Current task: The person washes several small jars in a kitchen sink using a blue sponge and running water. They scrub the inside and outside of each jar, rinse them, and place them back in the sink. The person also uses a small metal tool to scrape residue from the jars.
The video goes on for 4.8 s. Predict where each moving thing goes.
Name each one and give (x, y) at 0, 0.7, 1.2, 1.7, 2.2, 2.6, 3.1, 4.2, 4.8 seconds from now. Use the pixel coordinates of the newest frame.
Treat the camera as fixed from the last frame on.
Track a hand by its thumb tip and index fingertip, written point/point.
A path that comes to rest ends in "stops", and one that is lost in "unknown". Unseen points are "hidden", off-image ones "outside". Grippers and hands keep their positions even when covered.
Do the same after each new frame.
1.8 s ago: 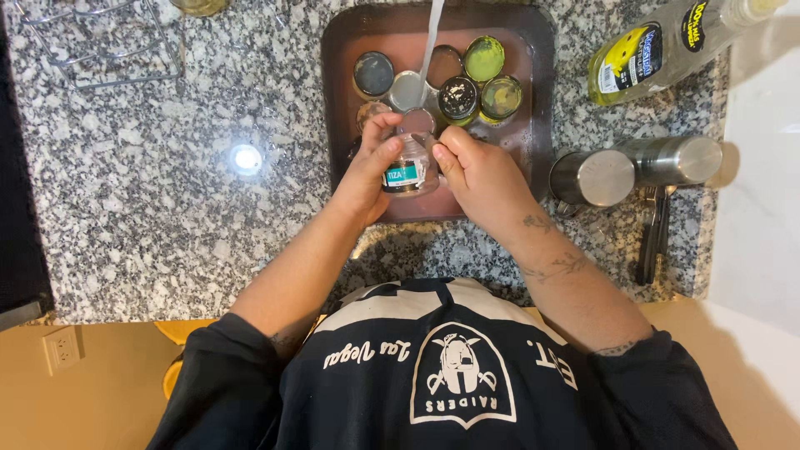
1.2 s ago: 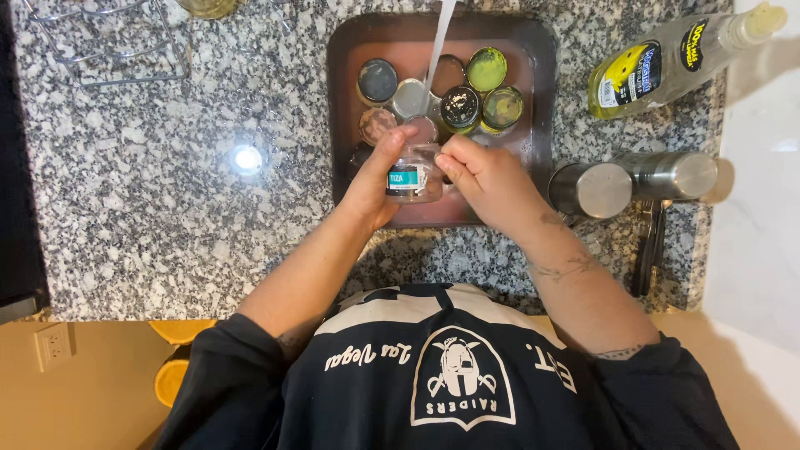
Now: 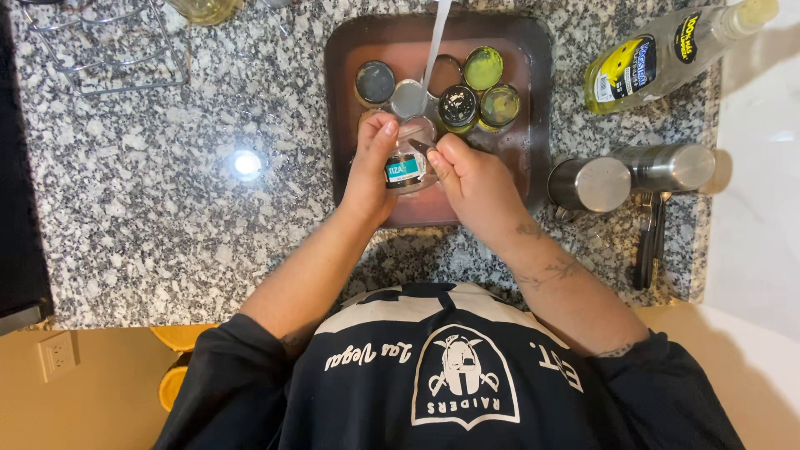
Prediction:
knife with wooden handle: (425, 149) (425, 156) (444, 155) (440, 168) (429, 167) (426, 164) (431, 160) (482, 184) (447, 169)
left hand: (388, 125)/(389, 121) (384, 136)/(382, 116) (398, 126)/(417, 123) (397, 130)/(407, 126) (379, 135)/(384, 121) (383, 144)/(382, 119) (392, 143)/(389, 119) (404, 137)/(395, 129) (405, 132)/(391, 119)
right hand: (430, 156)/(442, 168) (432, 163)/(444, 172) (447, 154)/(460, 159) (438, 174)/(452, 178) (434, 171)/(448, 184) (432, 171)/(448, 181) (435, 169)/(450, 172) (437, 179)/(435, 170) (452, 165)/(456, 169)

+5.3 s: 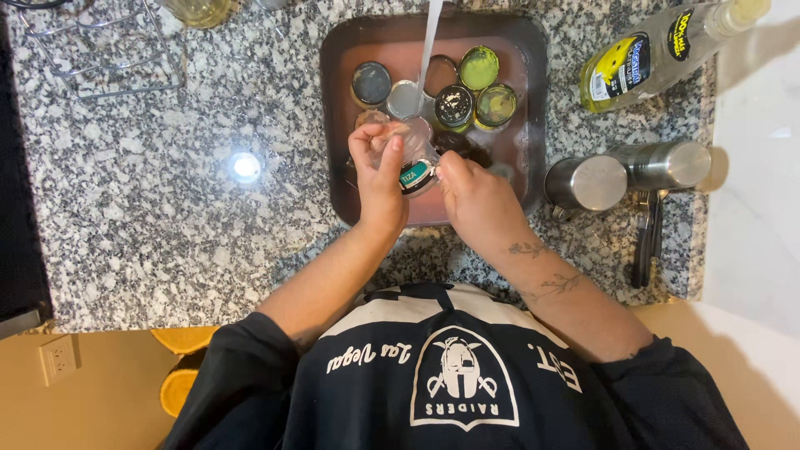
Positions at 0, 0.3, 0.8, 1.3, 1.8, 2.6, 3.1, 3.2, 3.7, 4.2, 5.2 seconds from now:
small clear jar with teal and black label: (414, 160) (410, 154) (398, 138) (391, 127) (400, 113) (412, 82) (417, 77) (419, 76) (416, 84) (413, 81) (410, 108)
knife with wooden handle: (438, 172) (420, 183) (453, 161) (436, 121) (485, 92) (492, 17) (489, 21) hidden hidden hidden (478, 113)
left hand: (395, 139)/(377, 131) (386, 134)/(371, 119) (373, 109)/(363, 114) (361, 100)/(365, 112) (377, 89)/(374, 95) (399, 58)/(393, 52) (404, 48)/(398, 42) (405, 50)/(400, 43) (404, 60)/(399, 52) (402, 63)/(393, 44) (404, 74)/(404, 73)
right hand: (441, 172)/(444, 175) (421, 194)/(427, 194) (427, 109)/(424, 117) (441, 121)/(438, 121) (471, 5)/outside (482, 7)/outside (476, 3)/outside outside outside (489, 17)/(483, 38) (429, 102)/(435, 104)

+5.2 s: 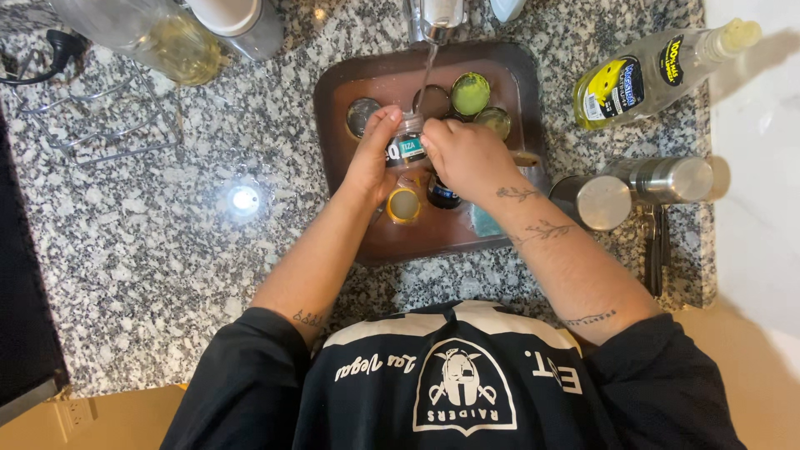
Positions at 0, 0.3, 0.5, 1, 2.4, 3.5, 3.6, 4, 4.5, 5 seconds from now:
small clear jar with teal and black label: (406, 143) (406, 151) (400, 153) (403, 156) (400, 163) (396, 155) (395, 157) (392, 161) (397, 174) (411, 165)
knife with wooden handle: (475, 146) (472, 153) (470, 157) hidden (424, 159) (422, 162) (420, 164) (427, 167) (469, 196) (455, 163)
left hand: (397, 112)/(397, 109) (396, 124)/(397, 122) (391, 124)/(388, 122) (396, 127)/(397, 130) (384, 127)/(405, 127) (373, 135)/(383, 113) (371, 140)/(379, 118) (358, 148)/(367, 114) (373, 140)/(403, 132) (424, 208)/(385, 122)
right hand: (425, 140)/(432, 140) (426, 143)/(423, 148) (418, 154)/(419, 148) (423, 154)/(420, 154) (428, 164)/(429, 160) (425, 171)/(431, 182) (422, 176)/(429, 183) (429, 168)/(430, 188) (427, 196)/(424, 182) (471, 160)/(452, 171)

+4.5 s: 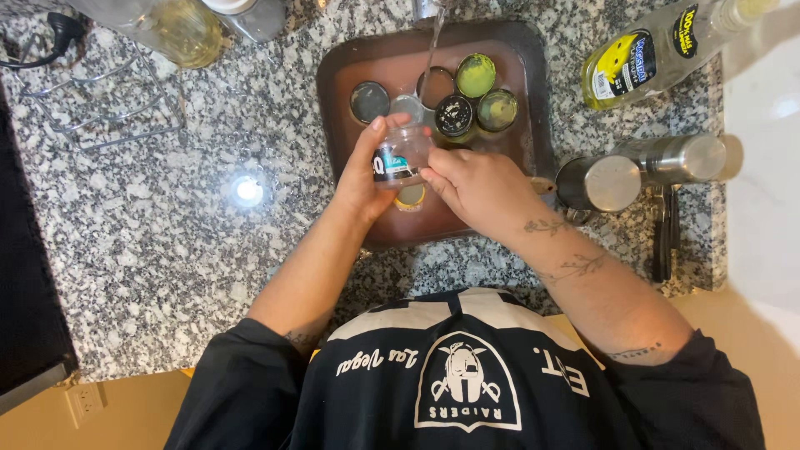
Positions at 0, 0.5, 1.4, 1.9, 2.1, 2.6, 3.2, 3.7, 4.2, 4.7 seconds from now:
small clear jar with teal and black label: (401, 156) (416, 144) (423, 168) (421, 163) (422, 162) (423, 161) (421, 162) (419, 162) (419, 158) (415, 157)
knife with wooden handle: (475, 176) (461, 142) (459, 155) (461, 141) (456, 146) (462, 158) (499, 163) (462, 154) (462, 143) (486, 180)
left hand: (378, 121)/(407, 113) (429, 188)/(389, 100) (450, 196)/(421, 138) (448, 190)/(416, 134) (447, 189)/(416, 133) (446, 192)/(413, 131) (441, 186)/(413, 134) (443, 195)/(409, 133) (449, 184)/(404, 130) (438, 181)/(398, 130)
right hand: (432, 176)/(429, 163) (478, 138)/(457, 150) (465, 156)/(463, 157) (464, 145)/(469, 149) (460, 155)/(464, 156) (470, 156)/(458, 152) (461, 165)/(455, 157) (465, 156)/(473, 157) (465, 144)/(470, 152) (451, 172)/(454, 172)

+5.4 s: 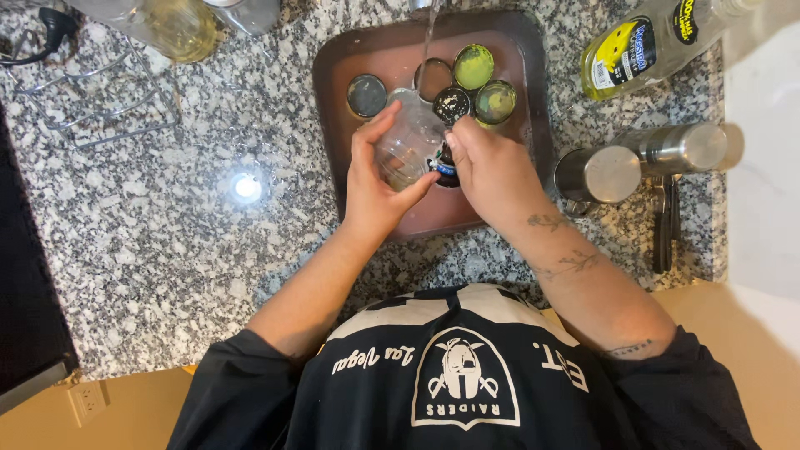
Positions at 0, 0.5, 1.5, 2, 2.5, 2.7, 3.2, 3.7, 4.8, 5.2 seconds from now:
small clear jar with teal and black label: (409, 146) (410, 131) (420, 77) (417, 78) (411, 101) (411, 105) (409, 113) (408, 118) (406, 120) (413, 119)
knife with wooden handle: (446, 138) (440, 126) (441, 97) (438, 100) (482, 128) (482, 129) (440, 108) (444, 108) (438, 117) (441, 115)
left hand: (437, 174)/(390, 120) (437, 161)/(392, 105) (434, 111)/(415, 52) (434, 109)/(404, 59) (424, 122)/(398, 84) (424, 122)/(391, 83) (424, 132)/(390, 87) (428, 137)/(384, 92) (418, 140)/(379, 99) (430, 143)/(382, 93)
right hand: (451, 139)/(460, 149) (448, 129)/(453, 141) (445, 89)/(449, 96) (441, 97)/(447, 105) (450, 101)/(459, 108) (447, 103)/(456, 112) (439, 109)/(447, 121) (448, 113)/(448, 112) (439, 122)/(444, 124) (452, 121)/(449, 111)

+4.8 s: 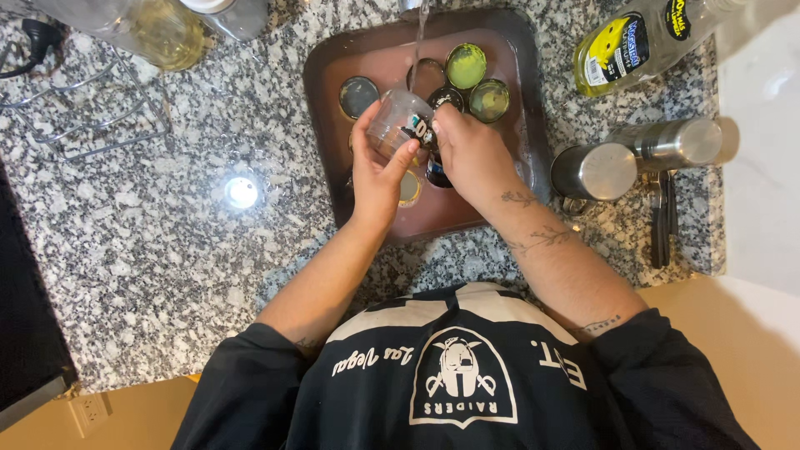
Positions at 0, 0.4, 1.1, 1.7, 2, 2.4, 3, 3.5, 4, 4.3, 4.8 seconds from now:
small clear jar with teal and black label: (401, 125) (409, 124) (407, 124) (404, 124) (402, 127) (401, 126) (396, 111) (408, 75) (405, 104) stops
knife with wooden handle: (434, 121) (436, 119) (441, 115) (437, 112) (432, 119) (435, 114) (440, 97) (459, 83) (470, 124) (475, 118) (439, 109)
left hand: (414, 145)/(373, 105) (426, 148)/(377, 99) (410, 140)/(374, 108) (396, 136)/(385, 115) (395, 140)/(383, 125) (413, 148)/(371, 118) (397, 120)/(380, 97) (410, 89)/(393, 47) (399, 102)/(389, 83) (398, 102)/(389, 86) (411, 126)/(379, 74)
right hand: (435, 126)/(439, 128) (447, 125)/(444, 115) (445, 122)/(448, 120) (437, 120)/(443, 121) (432, 131)/(437, 129) (439, 108)/(443, 111) (446, 104)/(459, 110) (464, 88)/(470, 95) (433, 110)/(441, 109) (430, 114)/(437, 112) (440, 109)/(449, 105)

